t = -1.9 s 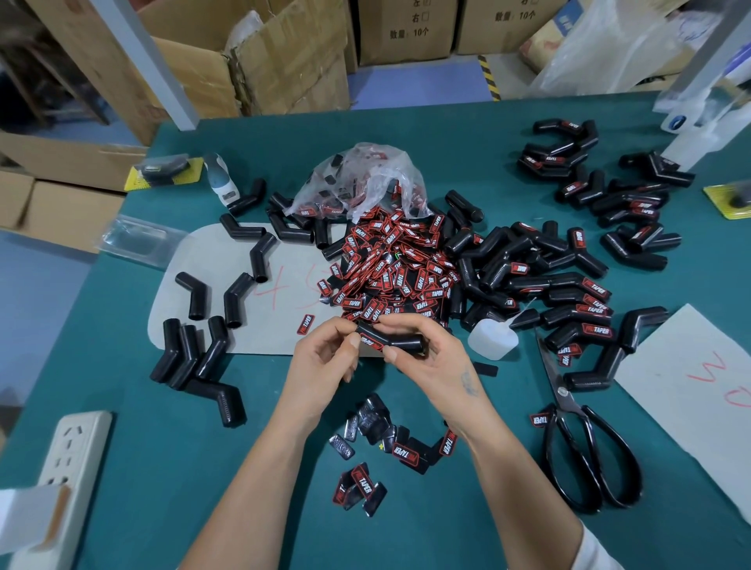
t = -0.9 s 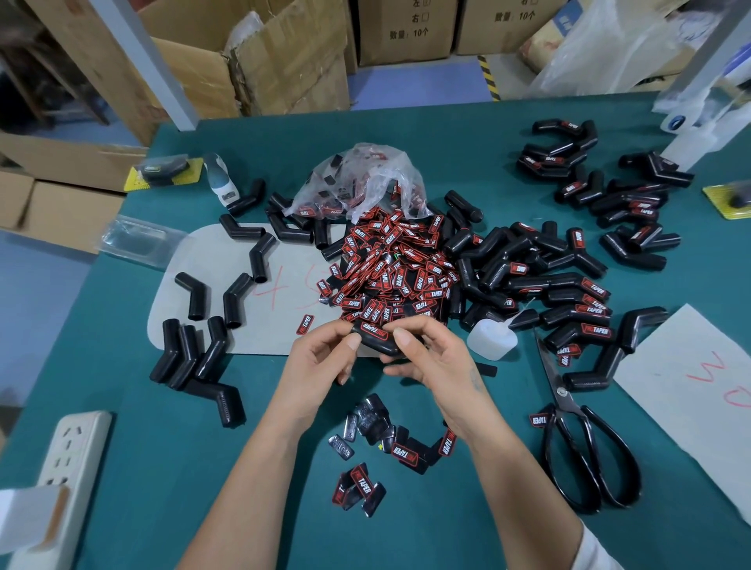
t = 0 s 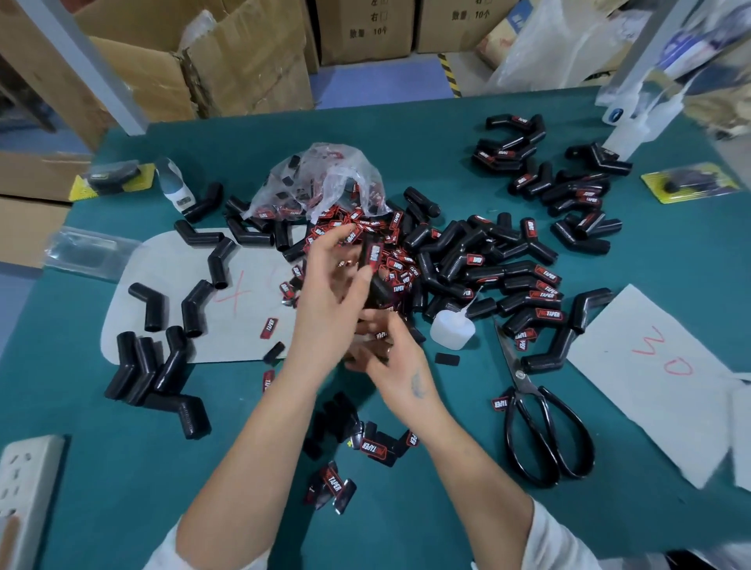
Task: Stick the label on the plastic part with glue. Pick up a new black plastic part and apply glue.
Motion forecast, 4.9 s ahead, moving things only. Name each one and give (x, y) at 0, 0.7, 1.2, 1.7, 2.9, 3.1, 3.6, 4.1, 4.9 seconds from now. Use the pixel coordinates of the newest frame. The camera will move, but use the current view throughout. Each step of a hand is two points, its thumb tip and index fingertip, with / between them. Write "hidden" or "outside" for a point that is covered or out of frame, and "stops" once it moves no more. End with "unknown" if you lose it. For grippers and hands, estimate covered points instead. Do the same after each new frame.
black angled plastic part with red label: (373, 273) (449, 236) stops
plain black angled plastic part: (217, 259) (225, 268) (230, 274) (333, 332) (307, 334) (303, 333) (299, 323) (288, 316) (320, 367)
white glue bottle with thin nozzle: (452, 329) (452, 329) (452, 329) (452, 329) (402, 336) (414, 329) (419, 323) (401, 336) (361, 362)
left hand: (364, 271)/(355, 231) (245, 273)/(247, 251) (222, 288)/(223, 273) (314, 336)/(320, 326) (325, 335)/(306, 312) (315, 333)/(292, 329) (301, 327)/(303, 315) (297, 323)/(306, 316) (355, 356)/(363, 343)
right hand: (357, 345)/(358, 322) (360, 343)/(348, 335) (364, 344)/(351, 336) (363, 347)/(357, 344) (390, 338)/(406, 307) (408, 324)/(411, 306) (408, 327)/(421, 312) (385, 345)/(397, 325) (359, 366)/(366, 350)

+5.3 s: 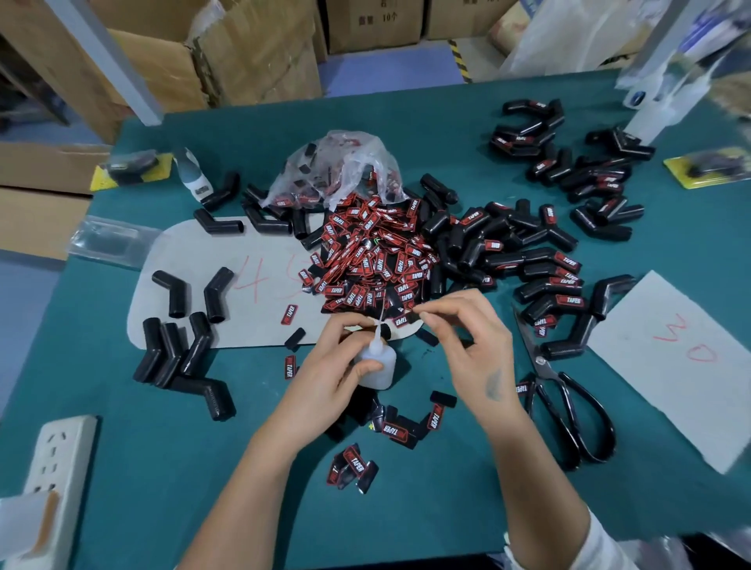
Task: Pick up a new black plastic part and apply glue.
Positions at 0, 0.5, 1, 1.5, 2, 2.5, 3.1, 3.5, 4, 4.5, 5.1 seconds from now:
plain black angled plastic part: (378, 334) (395, 355) (409, 365) (409, 365) (409, 365) (409, 366) (410, 366) (410, 365) (411, 366) (405, 353) (342, 335)
white glue bottle with thin nozzle: (377, 363) (380, 390) (389, 398) (389, 399) (389, 398) (388, 398) (389, 399) (390, 399) (391, 400) (389, 386) (381, 331)
black-handled scissors: (555, 391) (549, 390) (542, 401) (481, 405) (480, 402) (479, 402) (482, 401) (486, 396) (533, 393) (545, 415) (556, 398)
left hand: (374, 355)/(378, 347) (385, 368)/(377, 377) (397, 373)/(390, 379) (396, 373)/(390, 380) (395, 374)/(391, 380) (395, 374)/(391, 380) (395, 375)/(393, 382) (396, 372)/(391, 380) (396, 375)/(392, 383) (392, 363)/(394, 364) (357, 325)/(370, 310)
right hand: (427, 315)/(420, 312) (544, 423)/(559, 381) (533, 439)/(527, 376) (458, 396)/(470, 381) (460, 393)/(471, 380) (460, 394)/(470, 380) (461, 392)/(473, 379) (464, 388)/(476, 377) (499, 385)/(516, 371) (528, 434)/(532, 386) (371, 350)/(383, 327)

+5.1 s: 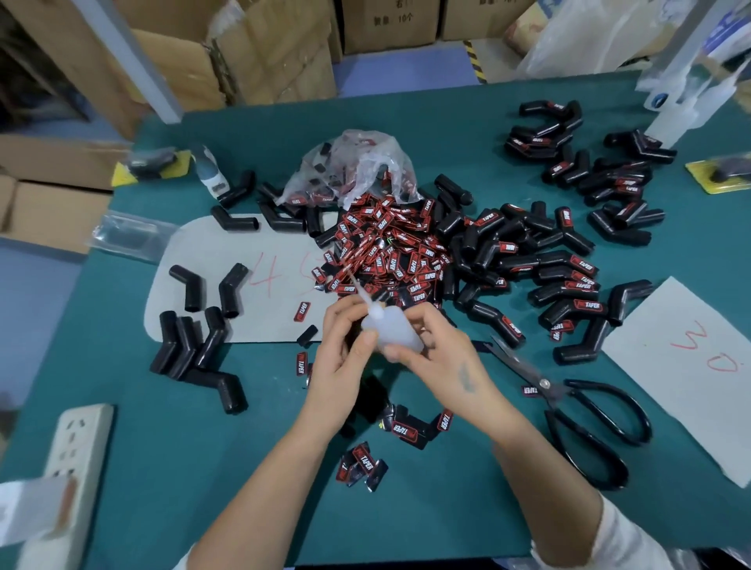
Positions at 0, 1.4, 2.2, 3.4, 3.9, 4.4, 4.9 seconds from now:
plain black angled plastic part: (354, 334) (348, 295) (353, 297) stops
white glue bottle with thin nozzle: (393, 330) (471, 312) (474, 313) stops
left hand: (370, 324)/(383, 309) (346, 313)/(339, 285) (349, 313)/(343, 286) stops
right hand: (383, 349)/(395, 327) (462, 314)/(472, 293) (470, 312)/(475, 293) (469, 316)/(476, 296) (474, 314)/(480, 294) stops

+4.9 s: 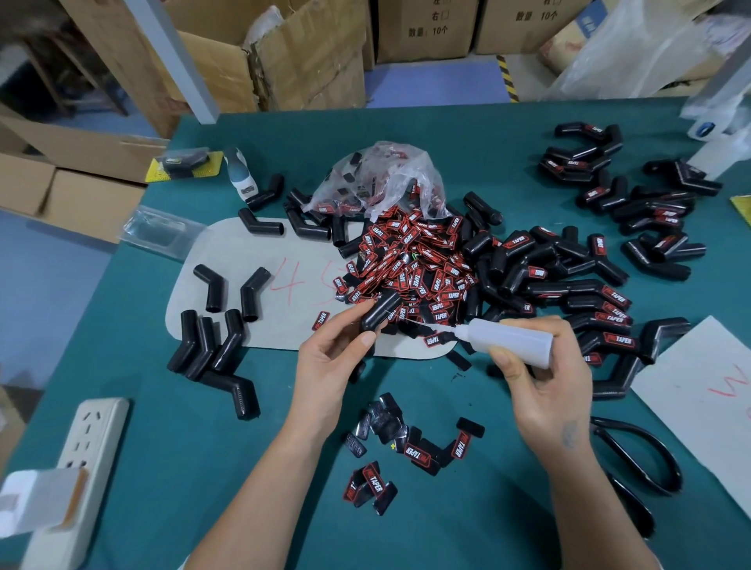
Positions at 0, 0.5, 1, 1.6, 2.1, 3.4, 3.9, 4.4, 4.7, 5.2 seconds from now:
right hand: (504, 342)/(512, 322) (501, 340)/(509, 320) (505, 322)/(498, 320) (502, 325)/(495, 319) (502, 325)/(496, 319) (505, 325)/(501, 322) (505, 323)/(498, 321) (505, 323)/(497, 321) (502, 323)/(499, 321) (507, 325)/(504, 320)

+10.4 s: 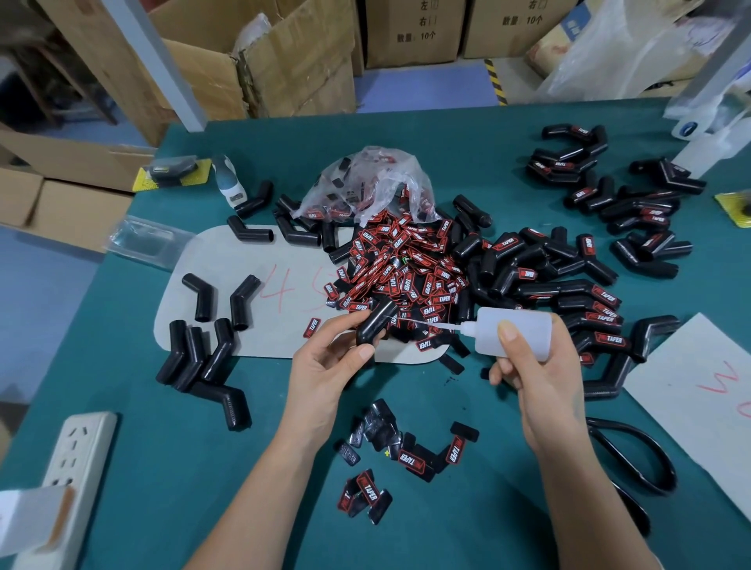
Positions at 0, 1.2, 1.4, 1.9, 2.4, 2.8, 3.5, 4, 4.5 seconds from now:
plain black angled plastic part: (373, 323) (373, 324) (373, 323) (373, 323) (370, 325) (368, 345) (377, 307) (391, 313) (390, 311)
left hand: (372, 346)/(365, 313) (374, 348)/(366, 314) (375, 347)/(365, 314) (375, 347)/(364, 314) (375, 345)/(362, 303) (388, 361)/(364, 308) (353, 336)/(364, 325) (367, 343)/(376, 334) (365, 343)/(375, 333)
right hand: (505, 323)/(508, 321) (510, 322)/(512, 317) (506, 324)/(507, 320) (507, 323)/(508, 320) (508, 323)/(508, 320) (506, 323)/(493, 309) (518, 319)/(511, 318) (521, 322)/(519, 323) (525, 322)/(522, 323)

